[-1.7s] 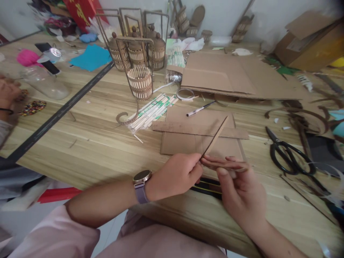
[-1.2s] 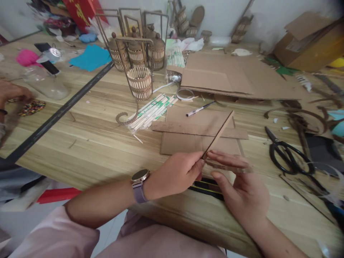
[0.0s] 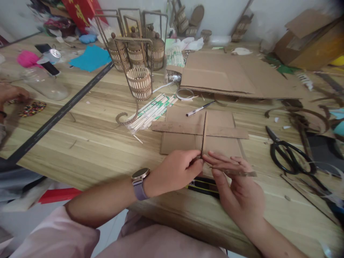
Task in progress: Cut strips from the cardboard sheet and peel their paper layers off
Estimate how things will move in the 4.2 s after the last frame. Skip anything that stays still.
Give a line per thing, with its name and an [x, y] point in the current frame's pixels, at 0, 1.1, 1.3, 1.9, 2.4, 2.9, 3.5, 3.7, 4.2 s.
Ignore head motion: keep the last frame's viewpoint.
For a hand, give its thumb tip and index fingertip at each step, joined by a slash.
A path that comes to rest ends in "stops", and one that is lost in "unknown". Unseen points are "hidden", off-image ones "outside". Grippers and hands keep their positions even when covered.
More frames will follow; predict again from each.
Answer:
narrow corrugated cardboard strip: [204, 139] [219, 144] [216, 140] [213, 141] [215, 140] [214, 145] [208, 142] stops
thin brown paper layer: [232, 171] [235, 173] [235, 171] [236, 177] [235, 173] [241, 177] [244, 179] [245, 177] [247, 178]
left hand: [202, 160]/[199, 172] [196, 159]/[196, 169] [198, 159]/[198, 166] [197, 160]/[197, 168] [196, 158]/[199, 164] [195, 161]/[195, 169] [197, 159]/[195, 168] [194, 160]/[192, 167] [198, 158]/[194, 167]
right hand: [214, 168]/[207, 164] [215, 171]/[208, 166] [217, 170]/[211, 170] [210, 169]/[206, 170] [207, 168]/[208, 170] [212, 169]/[208, 169] [213, 170]/[208, 168] [214, 170]/[204, 164] [216, 169]/[204, 155]

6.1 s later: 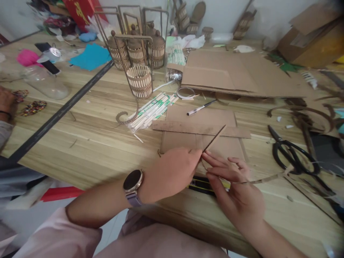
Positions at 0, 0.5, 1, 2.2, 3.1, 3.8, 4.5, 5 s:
narrow corrugated cardboard strip: [209, 145] [212, 146] [211, 150] [206, 146] [207, 150] [206, 151] [207, 152] [208, 149]
thin brown paper layer: [255, 181] [259, 180] [260, 186] [261, 188] [265, 183] [263, 186] [267, 182] [264, 180]
left hand: [195, 160]/[196, 165] [203, 163]/[202, 167] [197, 161]/[194, 171] [201, 160]/[197, 167] [200, 161]/[194, 168] [201, 163]/[196, 167] [201, 163]/[195, 167] [202, 159]/[197, 162]
right hand: [208, 172]/[206, 175] [212, 172]/[211, 173] [214, 174]/[217, 176] [212, 170]/[211, 173] [218, 170]/[215, 169] [211, 170]/[210, 172] [216, 170]/[213, 170] [212, 170]/[214, 169]

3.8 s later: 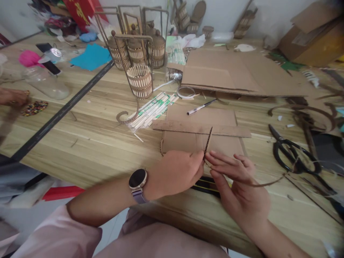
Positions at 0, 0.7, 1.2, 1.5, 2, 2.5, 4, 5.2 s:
thin brown paper layer: [263, 185] [267, 181] [265, 179] [271, 185] [275, 189] [274, 190] [279, 192] [279, 204]
left hand: [201, 162]/[196, 166] [201, 162]/[195, 167] [203, 158]/[197, 161] [201, 160]/[195, 166] [203, 160]/[195, 163] [196, 159]/[192, 168] [200, 157]/[201, 157] [194, 155]/[192, 161]
right hand: [211, 170]/[210, 171] [216, 169]/[213, 170] [212, 169]/[214, 168] [212, 167]/[210, 168] [213, 168]/[213, 171] [212, 171]/[212, 173] [217, 173]/[218, 176] [212, 172]/[208, 173]

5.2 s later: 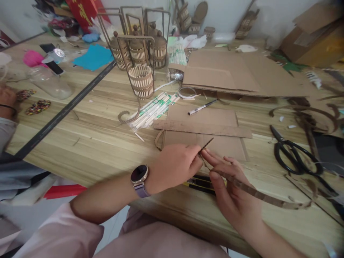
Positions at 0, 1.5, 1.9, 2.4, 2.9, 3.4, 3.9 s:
thin brown paper layer: [279, 204] [294, 195] [293, 186] [290, 176] [291, 178] [304, 187] [316, 204]
left hand: [194, 155]/[193, 160] [199, 157]/[198, 162] [197, 157]/[193, 164] [196, 157]/[192, 166] [195, 158]/[192, 167] [203, 154]/[200, 167] [201, 162]/[204, 169]

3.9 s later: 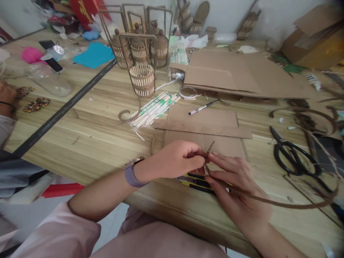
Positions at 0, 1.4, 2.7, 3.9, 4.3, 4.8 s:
narrow corrugated cardboard strip: [204, 155] [160, 152] [158, 148] [157, 143] [157, 141] [156, 139]
thin brown paper layer: hidden hidden hidden [307, 167] hidden [294, 154]
left hand: [202, 162]/[205, 169] [197, 162]/[192, 171] [204, 161]/[201, 157] [199, 156]/[197, 159] [202, 156]/[204, 153] [200, 153]/[202, 155]
right hand: [208, 175]/[209, 175] [215, 171]/[216, 173] [215, 170]/[215, 172] [218, 173]/[217, 177] [221, 174]/[221, 181] [221, 175]/[219, 180]

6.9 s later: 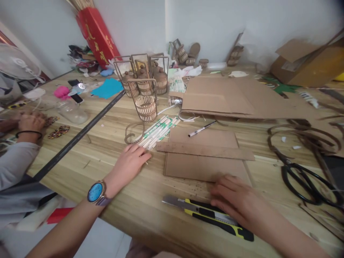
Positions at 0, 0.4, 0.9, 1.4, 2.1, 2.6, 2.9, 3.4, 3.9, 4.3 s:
wide flat cardboard strip: [203, 150] [203, 150] [202, 152] [205, 157] [205, 169] stops
left hand: [141, 156]/[148, 158] [152, 156]/[159, 154] [170, 154]/[176, 154] [173, 183]/[180, 158] [169, 173]/[178, 161] [171, 167]/[176, 158] [172, 168]/[177, 159] [171, 168]/[177, 161] [170, 168]/[177, 161] [167, 167]/[175, 162]
right hand: [211, 198]/[215, 201] [213, 195]/[215, 198] [238, 168]/[234, 154] [236, 169]/[234, 158] [245, 183]/[241, 171] [246, 184]/[241, 171] [248, 184]/[243, 170] [255, 178]/[243, 168] [253, 177]/[239, 166] [253, 177]/[238, 166]

